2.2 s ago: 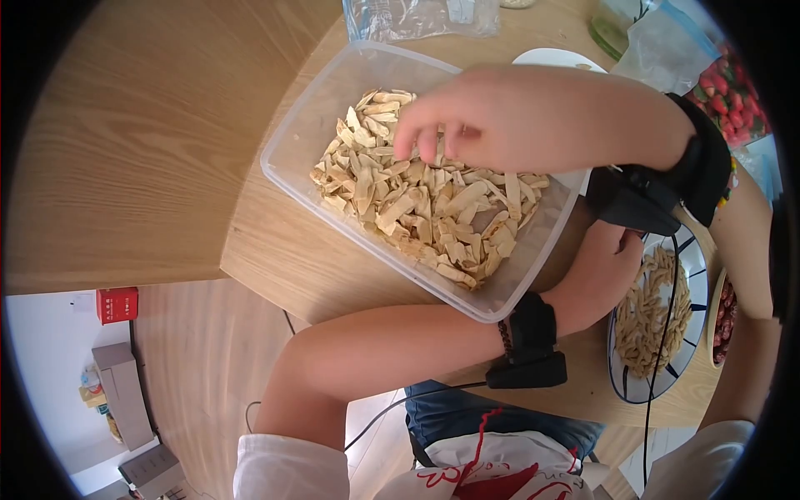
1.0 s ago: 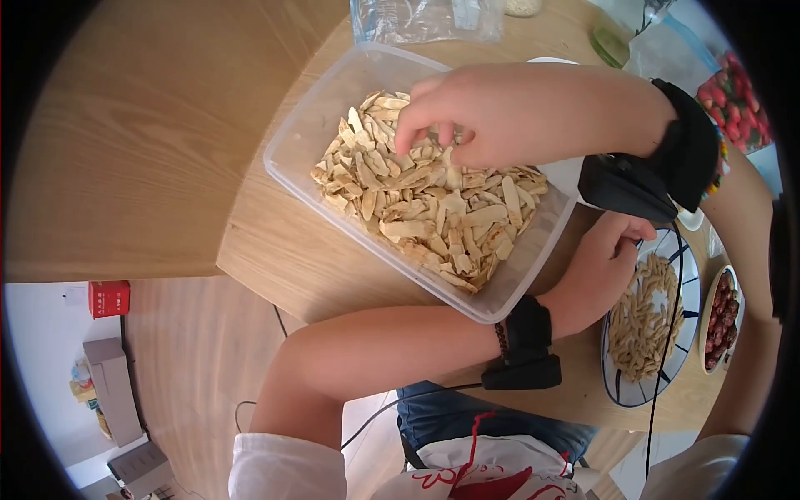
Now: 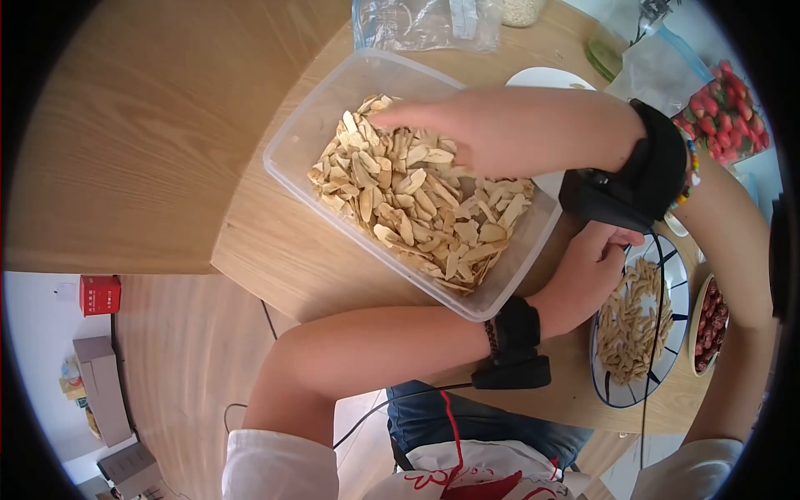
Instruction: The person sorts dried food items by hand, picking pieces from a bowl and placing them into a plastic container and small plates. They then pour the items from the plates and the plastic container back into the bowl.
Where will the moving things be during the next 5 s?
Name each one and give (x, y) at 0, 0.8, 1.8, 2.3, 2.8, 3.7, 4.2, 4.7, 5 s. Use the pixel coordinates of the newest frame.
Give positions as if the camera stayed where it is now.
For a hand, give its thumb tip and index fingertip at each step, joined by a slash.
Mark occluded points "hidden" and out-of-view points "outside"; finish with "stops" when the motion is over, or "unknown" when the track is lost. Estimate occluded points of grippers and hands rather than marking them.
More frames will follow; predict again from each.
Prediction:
pile of pale dried root slices: (412, 197) (397, 196) (400, 198) (407, 196) (421, 192) (484, 216) stops
left hand: (618, 246)/(632, 237) (629, 259)/(629, 227) (629, 273)/(629, 238) (637, 251)/(636, 236) (623, 243)/(629, 236) (629, 249)/(640, 236) (669, 363)/(681, 328) (648, 380)/(678, 352) (646, 375)/(672, 360)
right hand: (478, 148)/(395, 127) (527, 226)/(488, 232) (519, 238)/(480, 234) (563, 205)/(525, 210) (484, 136)/(427, 146) (693, 300)/(690, 281) (713, 329)/(700, 309) (716, 289)/(701, 286) (711, 292)/(698, 289)

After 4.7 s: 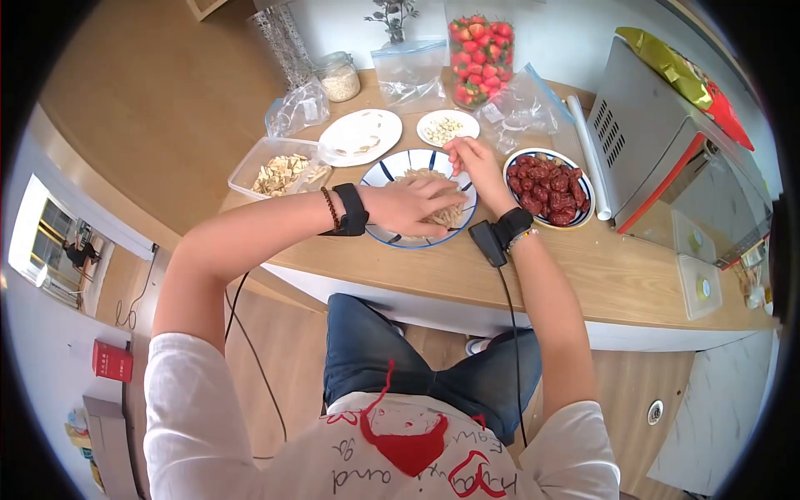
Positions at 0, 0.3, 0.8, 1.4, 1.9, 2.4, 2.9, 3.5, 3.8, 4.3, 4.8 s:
handful of small tan dried roots: hidden (439, 202) (443, 196) (367, 127) (371, 137) (371, 137) (371, 137) (371, 137) (371, 137) hidden hidden
handful of small tan dried roots: hidden hidden hidden hidden hidden hidden hidden hidden (434, 196) (371, 130) (370, 138)
left hand: (440, 229)/(463, 199) (436, 226)/(456, 205) (445, 201)/(437, 193) (374, 118)/(358, 130) (365, 113)/(367, 110) (379, 115)/(380, 115) (399, 126)/(399, 124) (428, 216)/(436, 174) (432, 199)/(428, 191) (378, 110)/(376, 121) (366, 98)/(364, 105)

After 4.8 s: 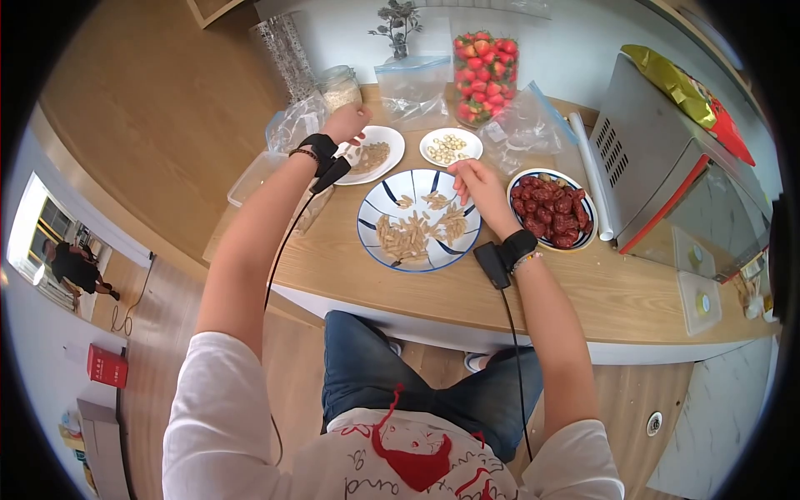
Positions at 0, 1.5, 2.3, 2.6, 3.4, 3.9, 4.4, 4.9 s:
handful of small tan dried roots: hidden (445, 222) (359, 143) (360, 155) hidden hidden hidden hidden
handful of small tan dried roots: hidden hidden hidden hidden hidden (437, 223) (450, 233) (446, 217)
left hand: (369, 115)/(367, 122) (444, 226)/(443, 214) (372, 121)/(363, 124) (357, 123)/(357, 125) (419, 234)/(417, 223) (440, 243)/(439, 213) (448, 242)/(450, 224) (447, 222)/(442, 217)

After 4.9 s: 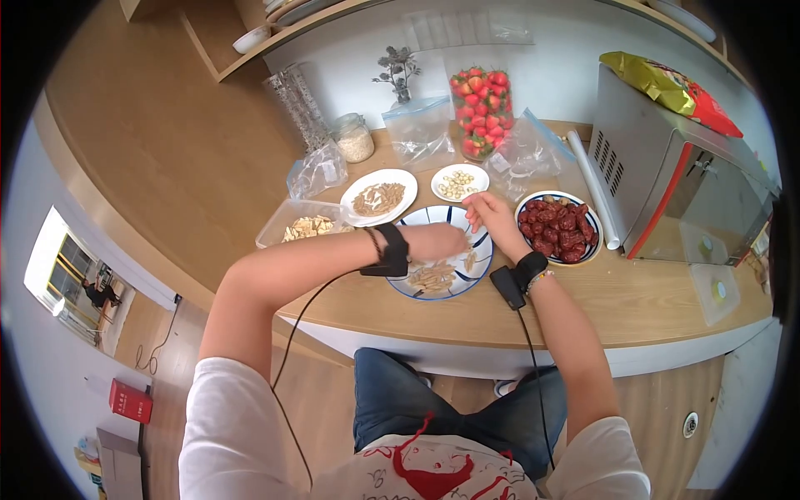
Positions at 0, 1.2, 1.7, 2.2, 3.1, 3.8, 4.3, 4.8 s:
handful of small tan dried roots: hidden hidden hidden hidden (447, 259) (383, 192) hidden hidden
left hand: (461, 252)/(457, 248) (421, 292)/(418, 237) (462, 271)/(475, 232) (420, 278)/(430, 260) (451, 271)/(453, 264) (386, 185)/(386, 178) (415, 271)/(426, 249) (428, 274)/(430, 263)
right hand: (474, 197)/(465, 206) (471, 199)/(462, 208) (472, 199)/(463, 207) (472, 201)/(464, 208) (473, 198)/(463, 206) (473, 199)/(463, 207) (468, 201)/(461, 209) (454, 261)/(444, 258)

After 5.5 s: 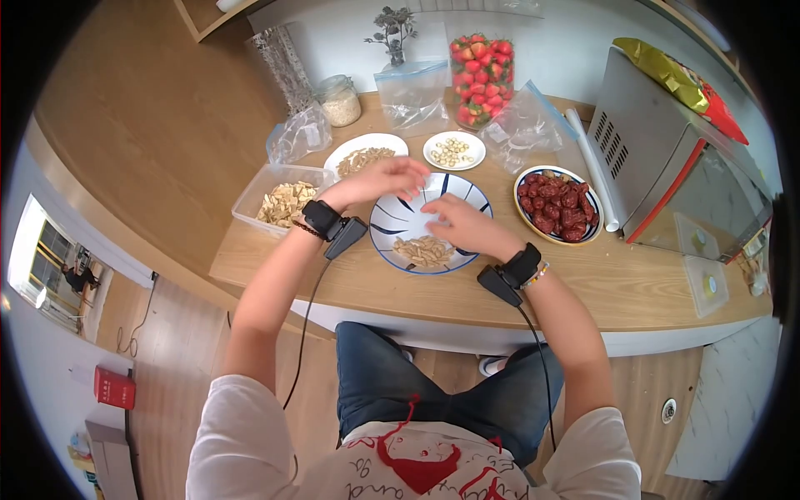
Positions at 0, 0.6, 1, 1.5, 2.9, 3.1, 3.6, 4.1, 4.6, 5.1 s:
handful of small tan dried roots: hidden (420, 251) (424, 242) (376, 139) hidden hidden hidden hidden hidden hidden
handful of small tan dried roots: hidden hidden hidden hidden (400, 242) (423, 222) (362, 134) hidden hidden hidden
left hand: (416, 181)/(427, 181) (354, 144)/(368, 154) (345, 147)/(349, 170) (356, 157)/(352, 178) (366, 155)/(361, 172) (369, 155)/(364, 171) (366, 155)/(359, 177) stops
right hand: (431, 227)/(423, 212) (419, 260)/(416, 252) (423, 248)/(421, 243) (368, 135)/(371, 141) (401, 249)/(398, 242) (423, 228)/(422, 222) (357, 127)/(368, 125) (443, 210)/(429, 201) (462, 219)/(447, 212) (408, 258)/(388, 235)

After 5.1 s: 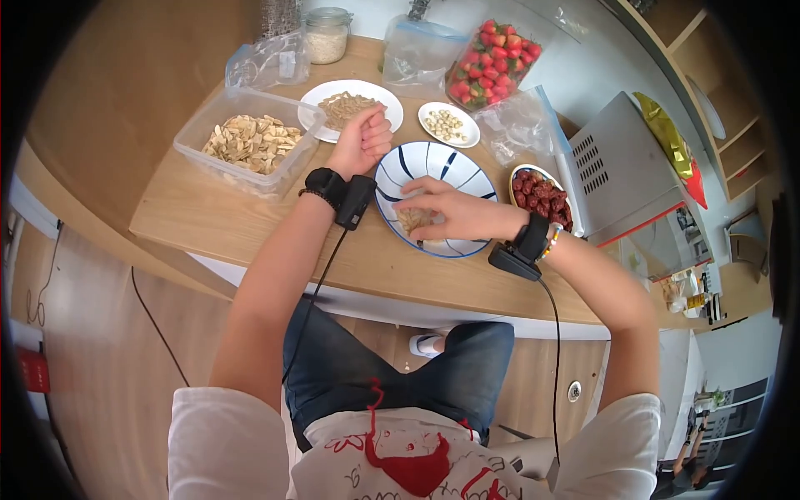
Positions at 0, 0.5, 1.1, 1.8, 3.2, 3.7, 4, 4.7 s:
left hand: (380, 104)/(366, 126) (381, 106)/(365, 126) (381, 104)/(374, 121) (382, 107)/(381, 119) (382, 109)/(379, 121) stops
right hand: (420, 236)/(396, 205) (434, 236)/(426, 225) (413, 88)/(413, 89) (430, 202)/(416, 199) (438, 218)/(432, 214) (405, 71)/(400, 62) (458, 184)/(442, 178) (459, 245)/(432, 218)

